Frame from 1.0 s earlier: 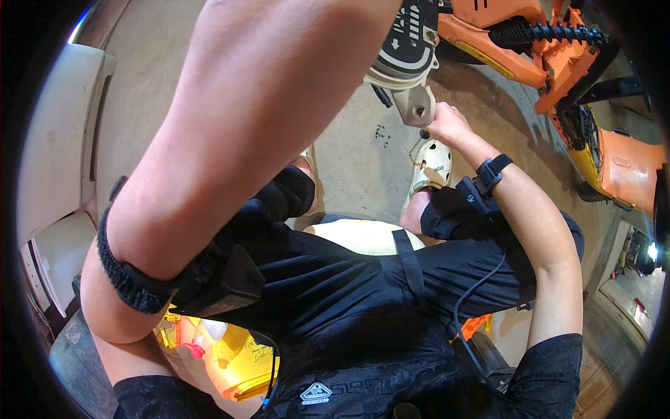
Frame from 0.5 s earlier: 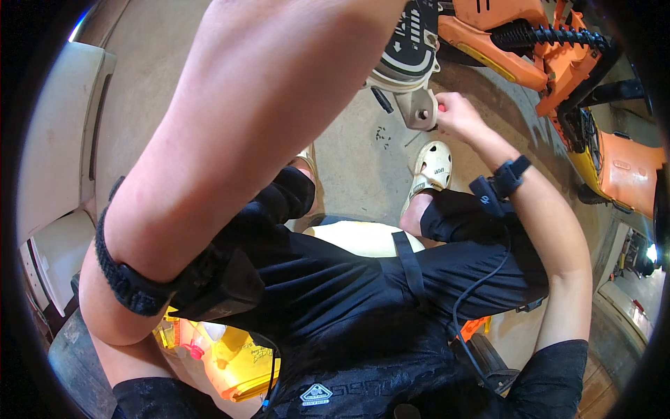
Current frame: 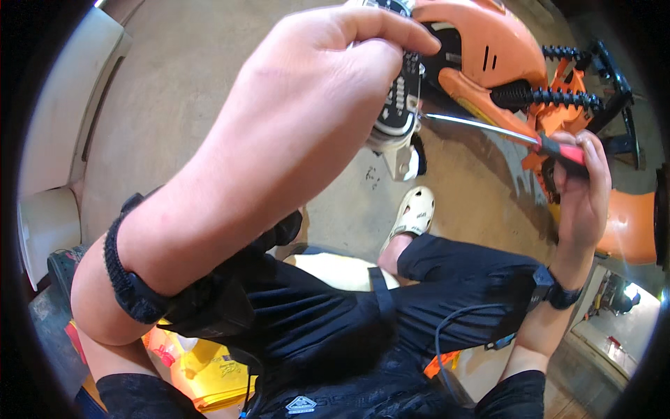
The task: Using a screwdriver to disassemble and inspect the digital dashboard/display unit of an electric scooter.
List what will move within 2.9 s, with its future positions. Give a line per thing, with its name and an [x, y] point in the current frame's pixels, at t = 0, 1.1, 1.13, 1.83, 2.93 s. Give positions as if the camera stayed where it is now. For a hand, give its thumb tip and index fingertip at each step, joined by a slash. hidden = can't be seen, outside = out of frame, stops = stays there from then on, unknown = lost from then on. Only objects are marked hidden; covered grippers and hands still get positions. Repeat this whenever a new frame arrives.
black and white scooter dashboard unit: [402, 89] [441, 118] [441, 117] [425, 105] [416, 98]
red and black screwdriver: [518, 138] [552, 157] [552, 157] [553, 153] [549, 150]
left hand: [404, 56]/[428, 58] [478, 135]/[483, 117] [478, 133]/[484, 116] [455, 121]/[464, 108] [442, 116]/[450, 103]
right hand: [589, 146]/[574, 134] [617, 169]/[603, 158] [617, 169]/[603, 157] [620, 171]/[608, 157] [623, 181]/[607, 156]

